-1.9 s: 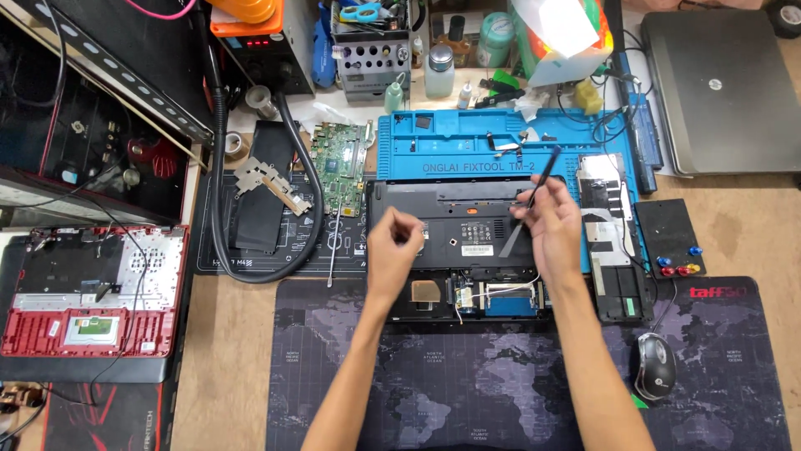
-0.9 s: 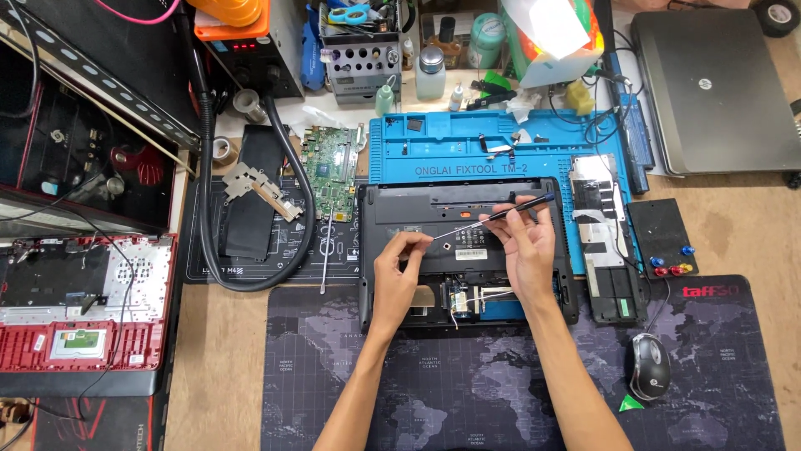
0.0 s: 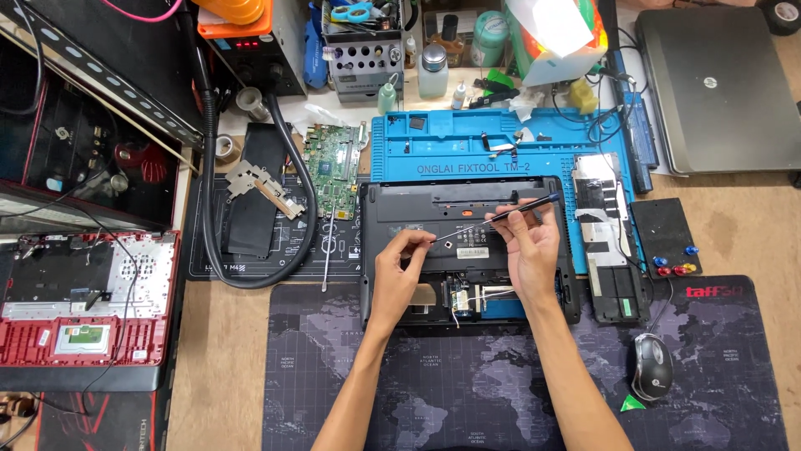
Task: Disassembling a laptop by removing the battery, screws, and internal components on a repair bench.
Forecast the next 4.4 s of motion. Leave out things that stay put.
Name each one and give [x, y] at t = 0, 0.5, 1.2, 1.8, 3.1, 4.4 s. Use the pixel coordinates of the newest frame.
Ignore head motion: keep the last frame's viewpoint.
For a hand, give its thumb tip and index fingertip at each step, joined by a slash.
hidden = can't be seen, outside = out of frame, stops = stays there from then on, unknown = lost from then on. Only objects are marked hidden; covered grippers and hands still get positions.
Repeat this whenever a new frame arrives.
dark-handled precision screwdriver: [497, 218] [512, 210] [572, 158] [496, 153] [492, 153] [485, 203]
tiny screw: [434, 241] [450, 236] [530, 186] hidden hidden hidden
left hand: [425, 244]/[437, 240] [436, 249]/[427, 223] [459, 259]/[456, 243] [459, 259]/[455, 242] [457, 258]/[454, 242] [443, 241]/[445, 234]
right hand: [515, 212]/[525, 201] [532, 205]/[572, 183] [580, 152]/[613, 128] [498, 151]/[518, 124] [488, 142]/[510, 127] [485, 206]/[472, 192]

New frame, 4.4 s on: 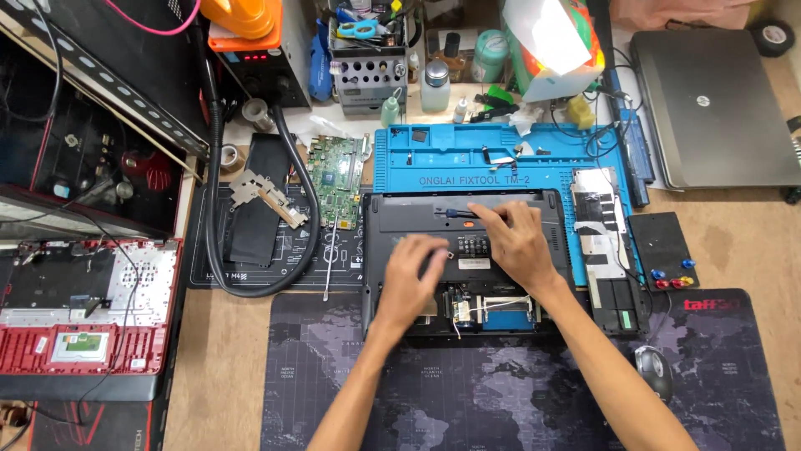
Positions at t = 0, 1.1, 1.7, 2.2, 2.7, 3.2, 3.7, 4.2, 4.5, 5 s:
dark-handled precision screwdriver: [486, 215] [505, 223] [498, 223] [520, 223] [477, 223] [478, 225] [479, 226] [490, 197] [416, 174] [385, 170]
tiny screw: hidden hidden hidden hidden [409, 234] [408, 237] [414, 239] [399, 216] [388, 199] hidden
left hand: [444, 252]/[445, 246] [391, 136]/[397, 134] [408, 205]/[404, 208] [413, 245]/[412, 242] [405, 240]/[407, 241] [404, 240]/[408, 237] [412, 243]/[410, 235] [378, 226]/[374, 205] [374, 227]/[370, 207] [371, 223]/[369, 206]
right hand: [486, 218]/[473, 205] [477, 219]/[478, 214] [475, 221]/[469, 210] [527, 224]/[533, 222] [502, 219]/[512, 209] [501, 221]/[510, 211] [501, 222]/[514, 208] [499, 196]/[540, 179] [427, 171]/[447, 149] [381, 173]/[392, 150]

